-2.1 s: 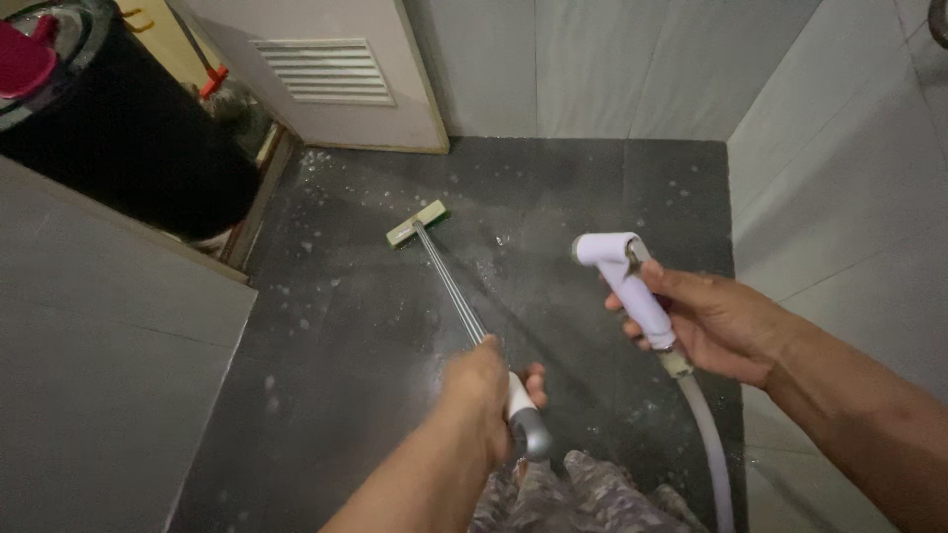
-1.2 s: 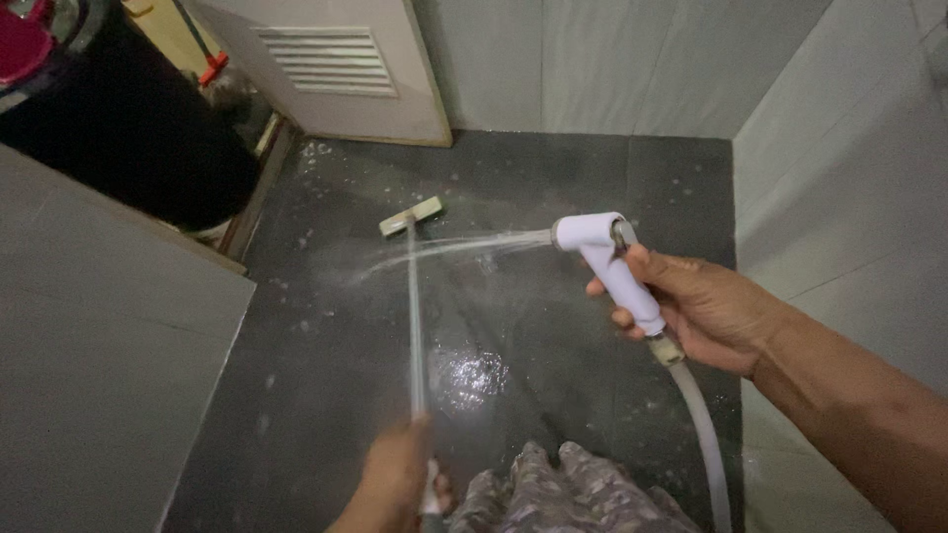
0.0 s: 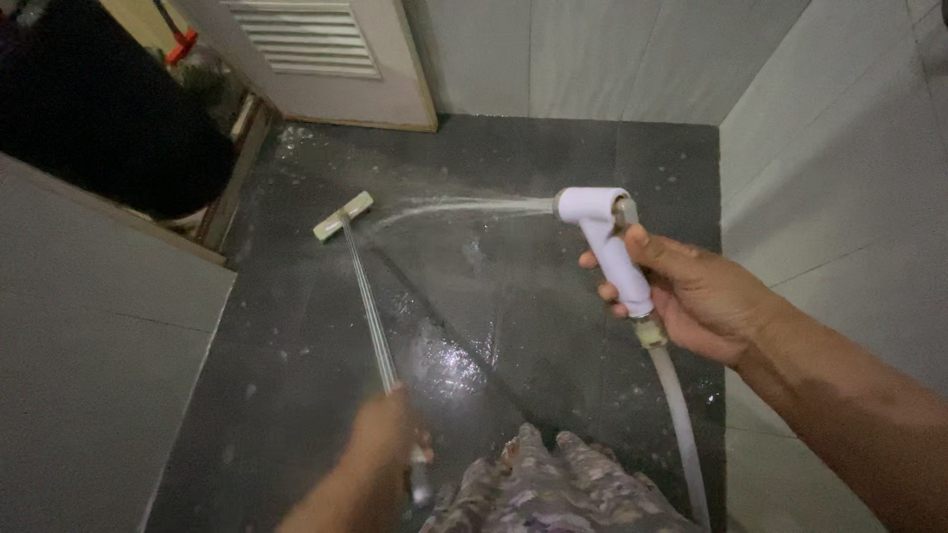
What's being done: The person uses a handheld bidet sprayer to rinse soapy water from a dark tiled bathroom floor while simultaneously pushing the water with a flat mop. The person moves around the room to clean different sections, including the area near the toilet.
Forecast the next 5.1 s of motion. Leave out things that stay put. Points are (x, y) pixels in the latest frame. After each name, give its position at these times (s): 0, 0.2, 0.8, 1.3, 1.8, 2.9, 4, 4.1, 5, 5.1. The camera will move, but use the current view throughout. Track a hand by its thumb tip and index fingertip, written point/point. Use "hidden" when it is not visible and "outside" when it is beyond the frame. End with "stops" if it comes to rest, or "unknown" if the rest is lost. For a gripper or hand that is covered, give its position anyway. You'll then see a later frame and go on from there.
white handheld bidet sprayer: (612, 249) (623, 248) (701, 228) (682, 228) (659, 232) (642, 248) (564, 263) (562, 268) (574, 268) (573, 270)
long-handled floor scrub mop: (373, 321) (350, 295) (404, 303) (366, 300) (353, 265) (447, 271) (392, 255) (367, 266) (393, 296) (378, 300)
left hand: (403, 391)/(414, 408) (354, 368)/(364, 390) (446, 363)/(442, 365) (401, 351)/(414, 362) (381, 287)/(389, 291) (394, 367)/(390, 334) (422, 296)/(425, 309) (419, 352)/(406, 345) (366, 408)/(357, 404) (357, 412)/(346, 410)
right hand: (634, 226)/(597, 233) (654, 225)/(606, 232) (733, 228)/(686, 208) (722, 220)/(658, 205) (700, 224)/(638, 220) (671, 234)/(625, 235) (589, 248)/(549, 256) (585, 254)/(545, 263) (599, 256)/(559, 258) (600, 259)/(561, 261)

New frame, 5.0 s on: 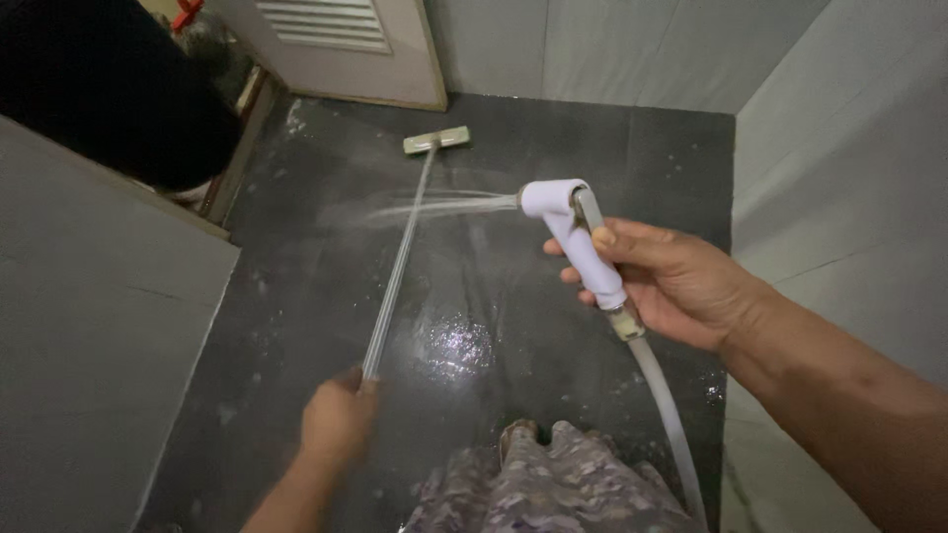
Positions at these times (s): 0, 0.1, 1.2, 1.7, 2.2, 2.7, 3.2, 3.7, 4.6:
white handheld bidet sprayer: (576, 241) (576, 243) (613, 242) (613, 245) (679, 269) (693, 269) (779, 273) (827, 270) (808, 281)
long-handled floor scrub mop: (397, 274) (382, 278) (388, 282) (471, 239) (448, 300) (542, 184) (601, 254) (533, 217) (538, 258)
left hand: (371, 384)/(362, 380) (362, 387)/(351, 386) (398, 374)/(385, 359) (415, 332)/(413, 321) (386, 423)/(381, 411) (508, 267)/(499, 259) (533, 340)/(529, 330) (447, 290)/(444, 282) (429, 354)/(435, 337)
right hand: (601, 227)/(561, 232) (603, 231)/(563, 235) (645, 227)/(594, 223) (645, 230)/(599, 230) (715, 261)/(668, 256) (733, 261)/(679, 252) (815, 272)/(765, 256) (873, 271)/(817, 256) (846, 293)/(815, 277)

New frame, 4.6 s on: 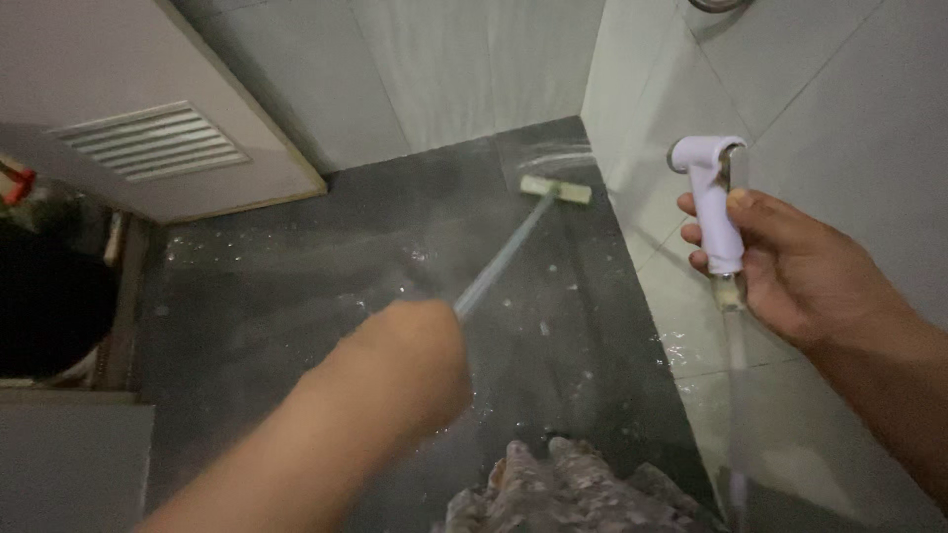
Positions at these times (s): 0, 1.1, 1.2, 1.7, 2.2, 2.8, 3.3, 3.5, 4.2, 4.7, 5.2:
white handheld bidet sprayer: (713, 203) (723, 198) (728, 191) (671, 233) (669, 217) (674, 241) (696, 242) (698, 248) (704, 224) (672, 226) (725, 193)
long-handled floor scrub mop: (502, 258) (500, 273) (491, 261) (468, 270) (355, 296) (502, 326) (522, 213) (525, 263) (495, 226) (433, 312) (422, 252)
left hand: (436, 385)/(432, 369) (487, 379)/(479, 373) (465, 370)/(460, 363) (392, 370)/(389, 368) (339, 416)/(330, 419) (417, 471)/(412, 470) (486, 307)/(478, 283) (511, 408)/(496, 358) (470, 314)/(457, 300) (385, 477)/(370, 423) (399, 355)/(387, 320)
right hand: (744, 200)/(713, 200) (746, 196)/(722, 195) (749, 196)/(736, 191) (697, 219)/(659, 237) (691, 203)/(653, 218) (698, 228)/(668, 239) (720, 229)/(678, 241) (722, 236)/(683, 249) (732, 216)/(691, 223) (707, 215)/(660, 217) (754, 197)/(728, 191)

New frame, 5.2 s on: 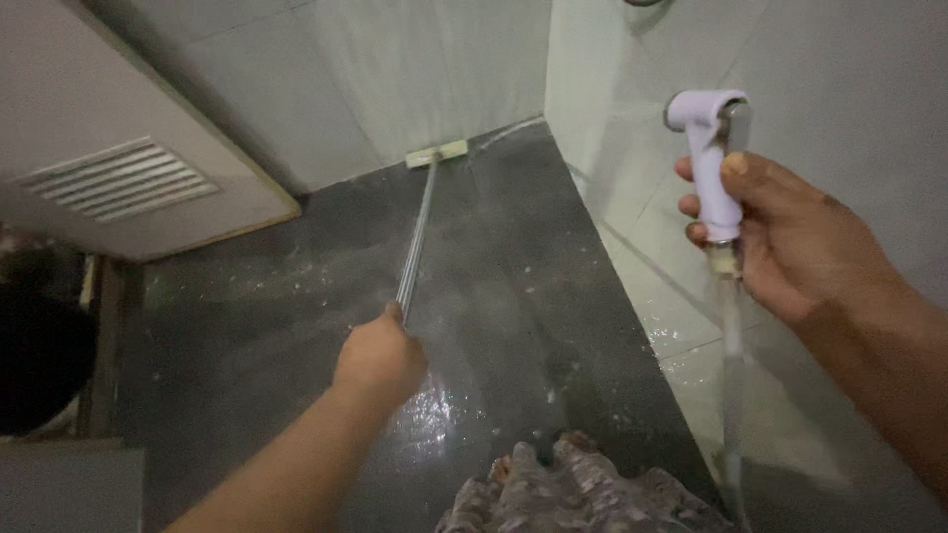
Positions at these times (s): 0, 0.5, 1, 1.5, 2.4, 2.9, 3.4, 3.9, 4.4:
white handheld bidet sprayer: (709, 163) (720, 188) (706, 176) (697, 179) (658, 215) (645, 214) (651, 220) (657, 214) (662, 204)
long-handled floor scrub mop: (416, 244) (482, 242) (462, 211) (439, 222) (465, 305) (369, 260) (454, 257) (471, 324) (503, 241)
left hand: (400, 347)/(386, 314) (422, 353)/(432, 308) (420, 301)/(411, 293) (455, 309)/(439, 298) (397, 462)/(387, 433) (373, 353)/(359, 355) (445, 365)/(429, 355) (380, 497)/(370, 455) (476, 344)/(469, 327)
right hand: (738, 164)/(712, 162) (746, 181)/(718, 185) (737, 168)/(703, 176) (732, 168)/(686, 180) (688, 201)/(652, 214) (672, 199)/(632, 217) (677, 205)/(638, 223) (685, 200)/(653, 215) (692, 190)/(651, 205)

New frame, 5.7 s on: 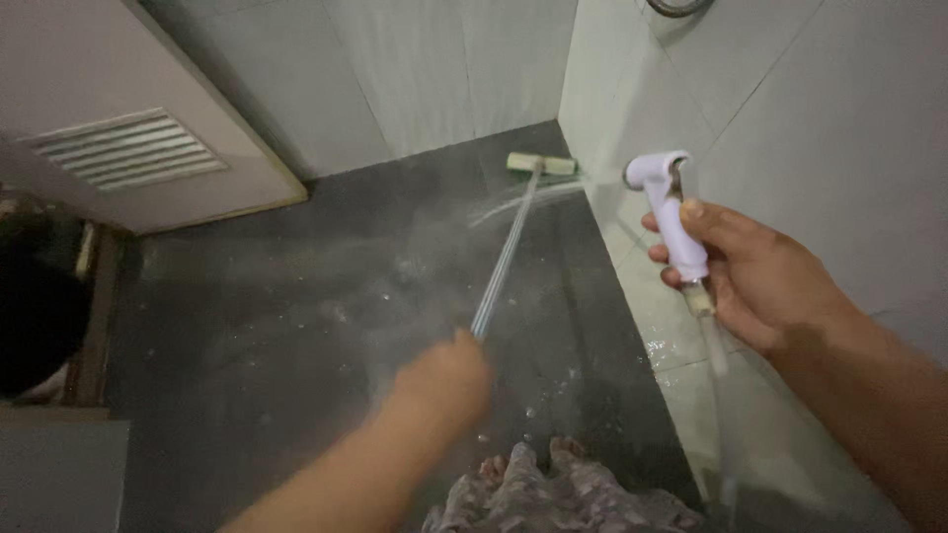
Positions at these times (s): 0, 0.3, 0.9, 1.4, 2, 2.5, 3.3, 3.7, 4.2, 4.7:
white handheld bidet sprayer: (668, 215) (708, 183) (733, 181) (633, 210) (628, 208) (711, 186) (596, 252) (561, 278) (545, 294) (552, 306)
long-handled floor scrub mop: (505, 258) (486, 253) (474, 250) (383, 275) (384, 283) (457, 257) (477, 253) (503, 263) (504, 235) (501, 239)
left hand: (468, 369)/(458, 347) (441, 368)/(435, 344) (445, 348)/(437, 339) (354, 364)/(338, 379) (379, 384)/(366, 389) (412, 340)/(400, 347) (502, 364)/(487, 362) (543, 294)/(532, 330) (567, 267)/(573, 319) (588, 284)/(578, 322)
right hand: (696, 205)/(663, 210) (734, 183)/(706, 179) (759, 178)/(734, 168) (664, 204)/(629, 204) (660, 197)/(623, 196) (742, 181)/(708, 175) (623, 243)/(590, 247) (591, 243)/(537, 272) (686, 228)/(582, 262) (587, 263)/(539, 295)

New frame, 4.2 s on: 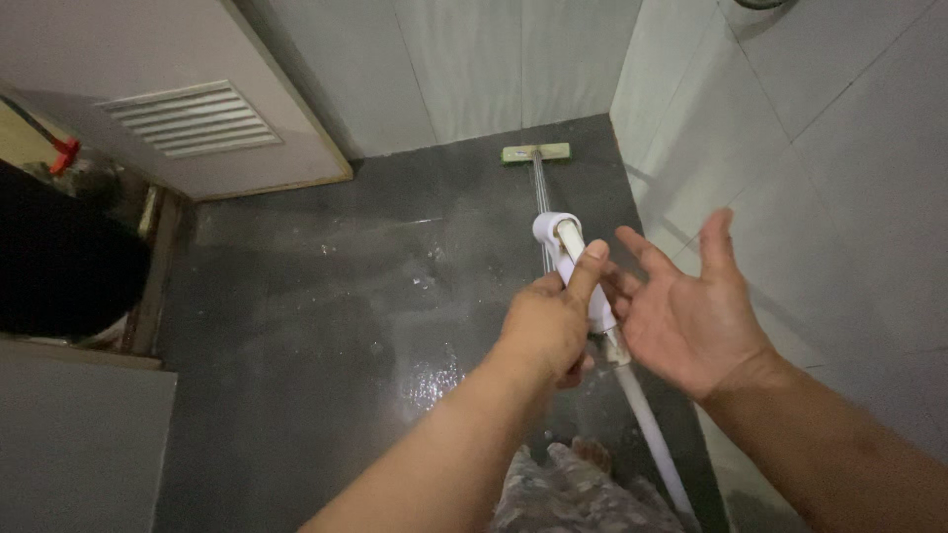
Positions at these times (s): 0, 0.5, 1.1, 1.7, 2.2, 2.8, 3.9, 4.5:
white handheld bidet sprayer: (576, 269) (581, 282) (586, 274) (579, 258) (611, 236) (687, 223) (594, 243) (570, 253)
long-handled floor scrub mop: (544, 207) (540, 211) (527, 213) (521, 205) (498, 192) (510, 260) (518, 204) (511, 213)
left hand: (601, 244)/(600, 299) (619, 264)/(605, 303) (630, 266)/(611, 304) (623, 247)/(600, 295) (601, 232)/(566, 284) (596, 439)/(569, 447) (635, 230)/(626, 279) (596, 235)/(590, 291)
right hand: (731, 220)/(619, 246) (622, 243)/(570, 270) (625, 243)/(573, 265) (613, 232)/(554, 280) (638, 224)/(604, 256) (711, 229)/(677, 247) (612, 248)/(581, 265) (643, 249)/(615, 259)

